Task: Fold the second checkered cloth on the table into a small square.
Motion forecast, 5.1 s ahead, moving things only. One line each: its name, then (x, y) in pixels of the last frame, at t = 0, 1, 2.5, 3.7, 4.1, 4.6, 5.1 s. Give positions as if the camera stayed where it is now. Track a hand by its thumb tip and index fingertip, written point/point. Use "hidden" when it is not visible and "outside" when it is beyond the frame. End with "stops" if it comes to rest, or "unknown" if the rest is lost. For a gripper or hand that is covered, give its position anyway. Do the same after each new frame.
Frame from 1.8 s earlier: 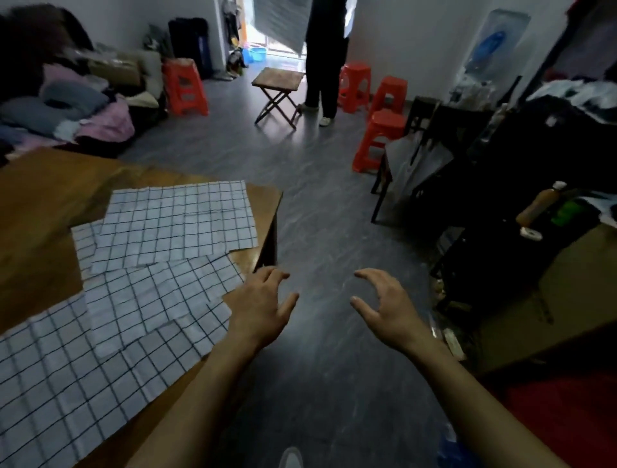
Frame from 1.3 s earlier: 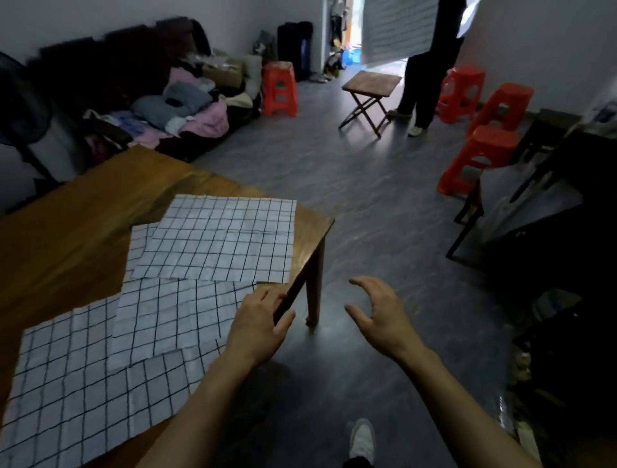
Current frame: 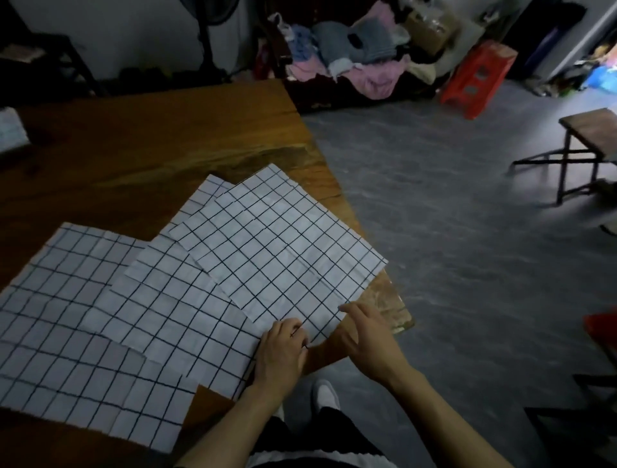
white checkered cloth: (278, 249) (259, 298) (253, 308) (262, 313) stops
left hand: (304, 357)/(305, 347) (228, 424)/(229, 429) (162, 305)/(160, 316) (270, 335)/(247, 305) (269, 343)/(247, 310) (235, 377)/(230, 348) (219, 398)/(215, 368)
right hand: (341, 330)/(340, 306) (313, 364)/(310, 370) (262, 251)/(258, 249) (303, 329)/(282, 301) (308, 337)/(284, 311) (307, 337)/(290, 316) (324, 321)/(304, 304)

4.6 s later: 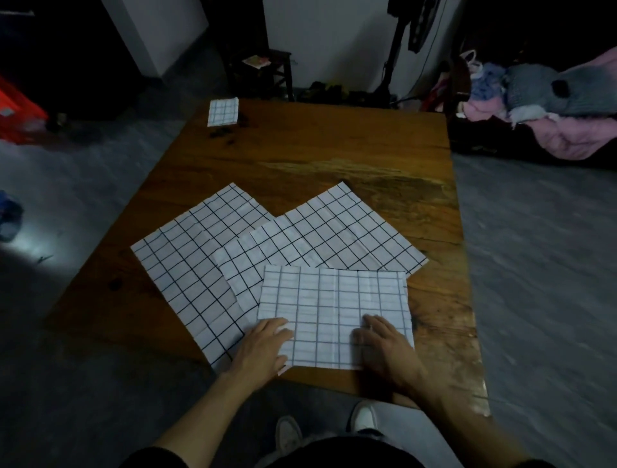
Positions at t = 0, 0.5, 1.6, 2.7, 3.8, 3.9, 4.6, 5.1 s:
white checkered cloth: (333, 317) (331, 319) (346, 318) (365, 333) (393, 321) (385, 310) (377, 310) (372, 310)
left hand: (288, 355)/(294, 330) (269, 363)/(277, 338) (300, 331)/(298, 329) (297, 319)/(297, 316) (343, 262)/(337, 261) (340, 252)/(334, 252) (345, 343)/(346, 321) (353, 305)/(350, 296)
right hand: (362, 362)/(355, 333) (386, 357)/(372, 330) (325, 371)/(331, 327) (424, 338)/(420, 324) (439, 280)/(434, 269) (430, 272)/(425, 261) (436, 316)/(421, 309) (415, 300)/(408, 286)

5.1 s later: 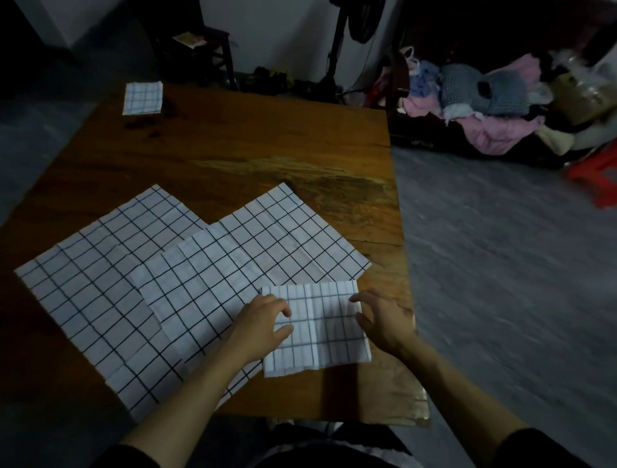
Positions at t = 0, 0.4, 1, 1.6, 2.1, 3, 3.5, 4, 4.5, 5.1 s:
white checkered cloth: (314, 326) (317, 327) (313, 326) (318, 329) (323, 321) (330, 315) (325, 318) (323, 319) (318, 321) (318, 322)
left hand: (294, 323)/(290, 313) (312, 318)/(312, 286) (284, 316)/(274, 282) (310, 285)/(305, 263) (321, 280)/(310, 281) (298, 303)/(292, 296) (294, 314)/(288, 293) (259, 296)/(279, 284) (306, 319)/(309, 298) (294, 321)/(285, 304)
right hand: (357, 311)/(350, 296) (330, 321)/(331, 288) (347, 316)/(344, 277) (343, 289)/(341, 281) (342, 287)/(344, 278) (357, 287)/(356, 284) (359, 297)/(354, 293) (349, 327)/(351, 313) (336, 320)/(329, 289) (346, 325)/(342, 298)

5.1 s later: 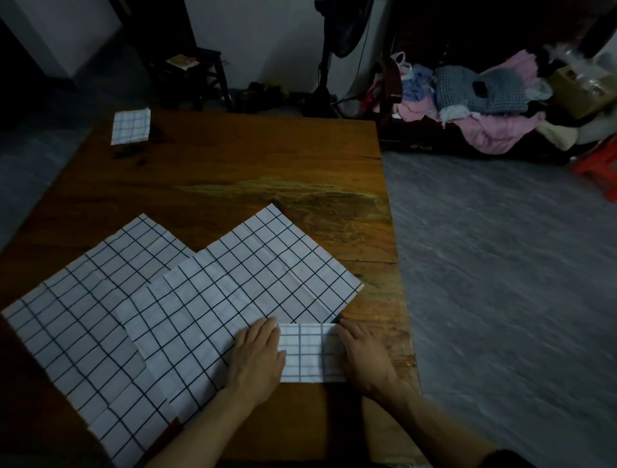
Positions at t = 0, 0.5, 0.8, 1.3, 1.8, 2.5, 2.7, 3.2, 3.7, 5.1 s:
white checkered cloth: (308, 352) (310, 352) (312, 356) (316, 311) (314, 299) (322, 349) (316, 402) outside outside outside
left hand: (282, 352)/(274, 333) (296, 344)/(297, 309) (296, 339)/(296, 327) (313, 300)/(316, 299) (285, 282)/(290, 287) (272, 330)/(274, 325) (259, 386)/(259, 385) outside outside outside
right hand: (338, 355)/(333, 325) (330, 348)/(325, 319) (332, 348)/(331, 321) (321, 306)/(323, 306) (348, 294)/(345, 295) (371, 350)/(367, 346) (374, 393)/(372, 389) outside outside outside

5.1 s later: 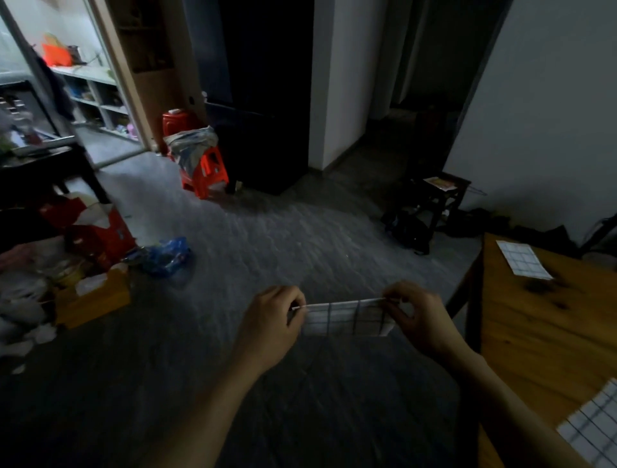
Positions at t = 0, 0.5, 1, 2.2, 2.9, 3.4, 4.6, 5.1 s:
white checkered cloth: (345, 318) (336, 261) (375, 213) (469, 164) (544, 183) (573, 184) (590, 254) (582, 269)
left hand: (303, 310)/(300, 311) (300, 235)/(297, 234) (354, 190)/(352, 189) (456, 136)/(456, 133) (544, 154)/(544, 150) (583, 167)/(581, 164) (608, 248)/(605, 246) (614, 258)/outside
right hand: (384, 305)/(382, 304) (366, 248)/(363, 247) (400, 198)/(400, 199) (488, 150)/(487, 148) (563, 174)/(561, 171) (590, 178)/(589, 177) (608, 260)/(607, 261) (576, 263)/(579, 274)

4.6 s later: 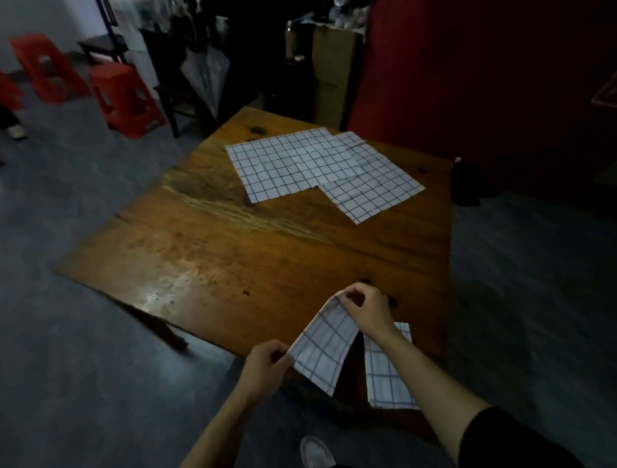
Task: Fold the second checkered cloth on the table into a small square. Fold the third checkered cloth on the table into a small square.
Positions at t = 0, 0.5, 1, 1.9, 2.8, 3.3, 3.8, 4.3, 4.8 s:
white checkered cloth: (325, 343) (321, 337) (338, 331) stops
left hand: (291, 356)/(294, 360) (289, 340)/(286, 333) (229, 306)/(221, 298) outside outside outside (32, 85)/(42, 83) (123, 73)/(134, 75) (176, 65)/(183, 68)
right hand: (341, 296)/(342, 296) (355, 319)/(356, 304) (302, 298)/(301, 279) (61, 280)/(74, 256) (10, 158)/(30, 151) (11, 128)/(29, 120) (78, 96)/(94, 91) (146, 86)/(159, 82) (183, 90)/(195, 91)

